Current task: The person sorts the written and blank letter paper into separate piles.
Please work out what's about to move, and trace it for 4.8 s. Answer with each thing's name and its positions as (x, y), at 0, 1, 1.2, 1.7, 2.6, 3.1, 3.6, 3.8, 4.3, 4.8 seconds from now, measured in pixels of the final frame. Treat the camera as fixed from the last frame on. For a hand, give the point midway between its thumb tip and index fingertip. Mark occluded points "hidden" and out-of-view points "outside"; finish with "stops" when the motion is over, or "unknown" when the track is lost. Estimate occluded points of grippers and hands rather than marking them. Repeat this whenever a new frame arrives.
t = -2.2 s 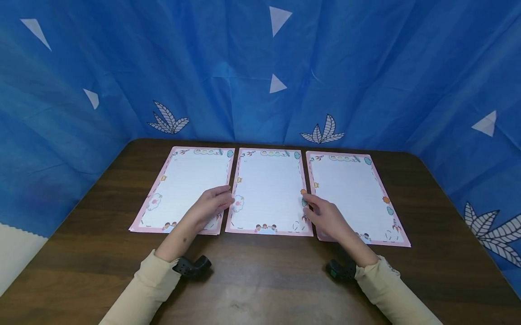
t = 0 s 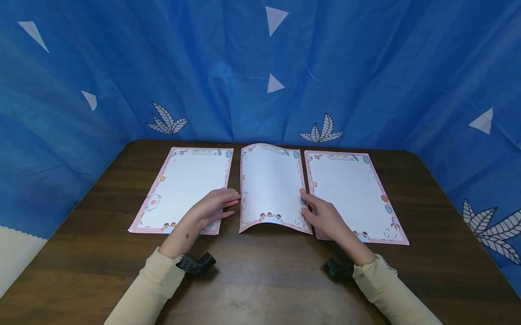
pink-bordered letter paper sheet: (273, 181) (273, 180) (273, 179) (271, 174) (269, 179) (269, 184) (268, 194) (267, 196) (258, 191) (231, 186)
left hand: (234, 195) (235, 195) (233, 192) (225, 182) (228, 191) (226, 191) (227, 205) (228, 208) (217, 204) (185, 201)
right hand: (302, 203) (291, 217) (292, 214) (295, 210) (304, 199) (306, 197) (306, 197) (305, 199) (292, 192) (264, 185)

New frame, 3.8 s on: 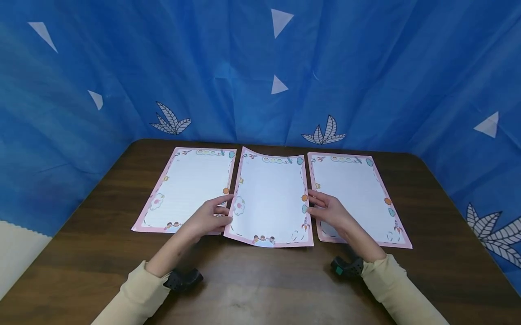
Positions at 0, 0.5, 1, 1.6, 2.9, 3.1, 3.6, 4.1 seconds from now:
pink-bordered letter paper sheet: (270, 197) (261, 192) (234, 187) (201, 182) (193, 188) (193, 188) (194, 188) hidden
left hand: (231, 208) (221, 204) (188, 201) (147, 200) (139, 209) stops
right hand: (307, 200) (295, 194) (267, 186) (236, 184) (225, 191) stops

